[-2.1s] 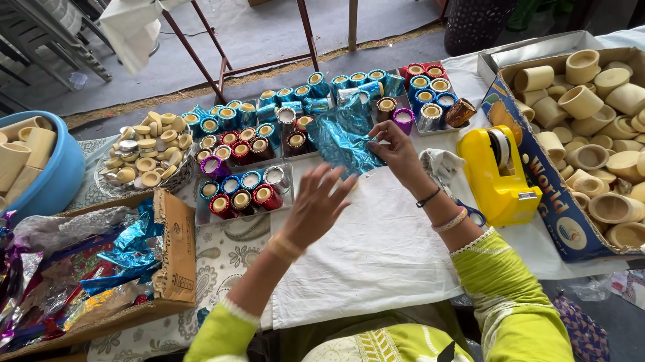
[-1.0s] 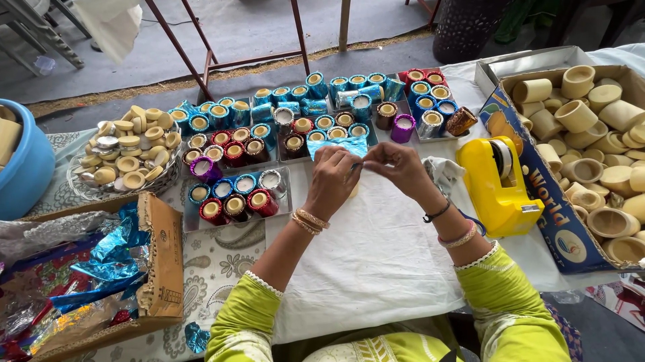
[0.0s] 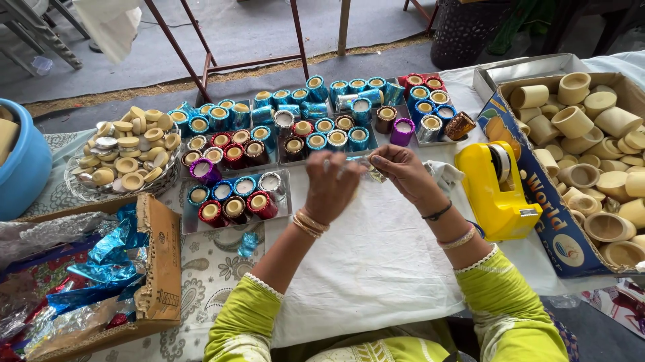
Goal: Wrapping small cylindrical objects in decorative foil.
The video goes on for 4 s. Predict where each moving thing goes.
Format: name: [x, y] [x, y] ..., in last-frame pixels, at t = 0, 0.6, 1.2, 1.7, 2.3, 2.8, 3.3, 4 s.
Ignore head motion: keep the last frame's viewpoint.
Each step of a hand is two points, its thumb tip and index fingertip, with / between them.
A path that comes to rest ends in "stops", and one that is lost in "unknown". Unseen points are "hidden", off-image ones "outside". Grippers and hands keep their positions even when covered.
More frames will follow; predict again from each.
blue and silver foil sheet: [361, 164] [356, 144] [350, 152] [363, 153] [373, 167] [359, 153] [364, 163] [367, 169]
left hand: [369, 174]/[356, 163] [366, 172]/[360, 162] [365, 171]/[361, 169] [363, 170]/[359, 169] [370, 173]/[367, 166] [373, 187]/[378, 180] [360, 161]/[353, 155] [360, 159]/[353, 155]
right hand: [378, 158]/[373, 158] [380, 155]/[377, 147] [377, 159]/[372, 154] [371, 170]/[366, 155] [378, 168]/[377, 165] [385, 156]/[383, 160] [421, 141]/[424, 138] [416, 214]/[413, 205]

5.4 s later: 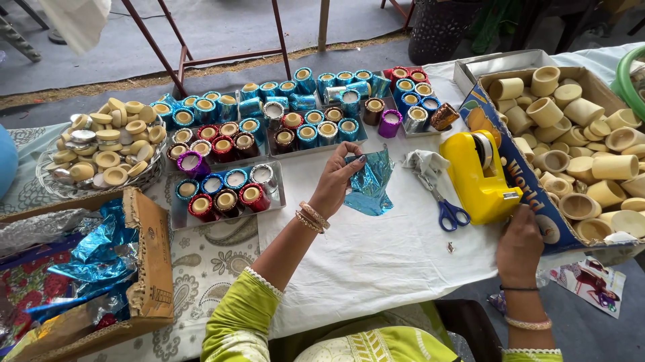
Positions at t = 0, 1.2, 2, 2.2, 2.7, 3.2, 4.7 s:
blue and silver foil sheet: [369, 183] [345, 156] [352, 187] [360, 177] [320, 153] [336, 204] [349, 217]
left hand: [361, 157]/[359, 155] [339, 144]/[335, 139] [352, 172]/[349, 165] [350, 174]/[345, 165] [342, 176]/[339, 174] [387, 231]/[371, 208] [343, 188]/[340, 180]
right hand: [510, 218]/[518, 211] [412, 148]/[409, 157] [384, 175]/[382, 168] [398, 162]/[394, 159] [439, 163]/[437, 161] [411, 191]/[411, 185] [349, 184]/[350, 176]

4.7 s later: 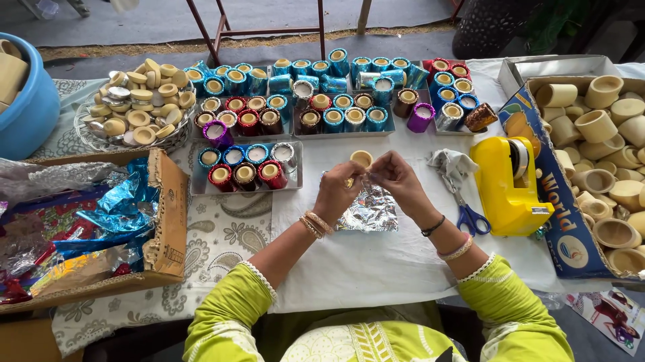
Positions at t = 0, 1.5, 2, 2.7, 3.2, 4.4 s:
blue and silver foil sheet: [367, 209] [332, 201] [343, 204] [345, 206] [345, 207] [339, 203]
left hand: [364, 179]/[363, 171] [111, 188]/[104, 189] [313, 200]/[325, 191] [336, 236]/[336, 194] [333, 241]/[335, 195] [352, 244]/[346, 239]
right hand: [371, 176]/[374, 168] [357, 211]/[355, 196] [366, 213]/[363, 191] [371, 237]/[360, 220] [374, 237]/[374, 231] [362, 226]/[354, 218]

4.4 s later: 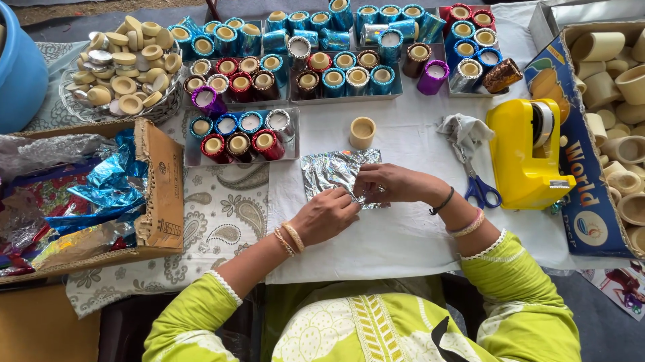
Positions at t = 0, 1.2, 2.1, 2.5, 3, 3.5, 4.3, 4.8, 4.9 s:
blue and silver foil sheet: [341, 176] [338, 174] [342, 178] [341, 180] [341, 178] [325, 186] [335, 185] [362, 152] [362, 149]
left hand: [354, 218]/[348, 213] [351, 204]/[348, 202] [332, 206]/[328, 205] [354, 210]/[339, 200] [332, 199]/[327, 200] [164, 193]/[162, 186] [186, 189]/[181, 173] [337, 178]/[347, 165] [339, 170]/[344, 167]
right hand: [366, 200]/[358, 191] [361, 207]/[355, 187] [361, 210]/[355, 187] [362, 209]/[352, 186] [361, 210]/[350, 186] [359, 210]/[351, 193] [362, 187]/[357, 178] [373, 139]/[373, 125] [378, 132]/[381, 122]

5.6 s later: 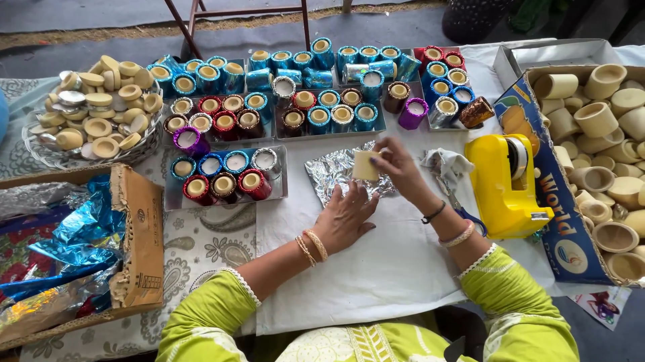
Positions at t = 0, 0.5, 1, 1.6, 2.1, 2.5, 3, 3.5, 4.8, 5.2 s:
blue and silver foil sheet: [343, 176] [340, 188] [340, 188] [340, 188] [330, 194] [330, 192] [345, 181] [352, 173] [369, 169] [370, 173]
small wooden cylinder cup: [366, 166] [348, 168] [352, 174] [354, 170] [347, 172] [343, 173] [354, 164] stops
left hand: [374, 226]/[375, 195] [358, 198]/[354, 192] [351, 189]/[346, 163] [356, 189]/[346, 159] [356, 188]/[343, 159] [345, 183]/[341, 148] [346, 177]/[345, 157] [345, 176]/[344, 160] stops
right hand: [374, 158]/[377, 149] [354, 166]/[356, 155] [377, 162]/[385, 150] [365, 158]/[369, 142] [351, 169]/[347, 157] [348, 181]/[341, 164] [359, 171]/[360, 154] [360, 171]/[354, 157] [532, 188]/[538, 190] [525, 203]/[533, 203]

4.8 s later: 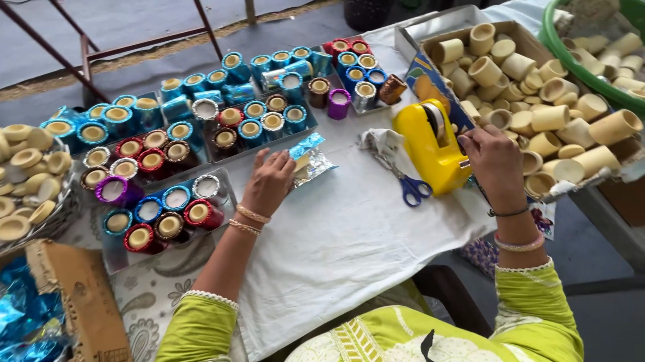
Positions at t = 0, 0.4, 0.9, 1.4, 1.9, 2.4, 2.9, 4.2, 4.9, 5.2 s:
left hand: [293, 173]/[293, 163] [292, 173]/[294, 163] [291, 171]/[292, 164] [291, 173]/[292, 162] [294, 173]/[297, 165] [296, 174]/[299, 165] [294, 174]/[302, 162] [300, 174]/[295, 166] [305, 180]/[296, 166] [302, 173]/[296, 164]
right hand: [458, 139]/[464, 139] [458, 154]/[464, 151] [466, 156]/[471, 150] [473, 170]/[476, 168] [408, 185]/[410, 179] [306, 155]/[306, 155] [304, 158]/[313, 145] [320, 182]/[319, 175] [314, 170]/[313, 164] [309, 162]/[309, 155]

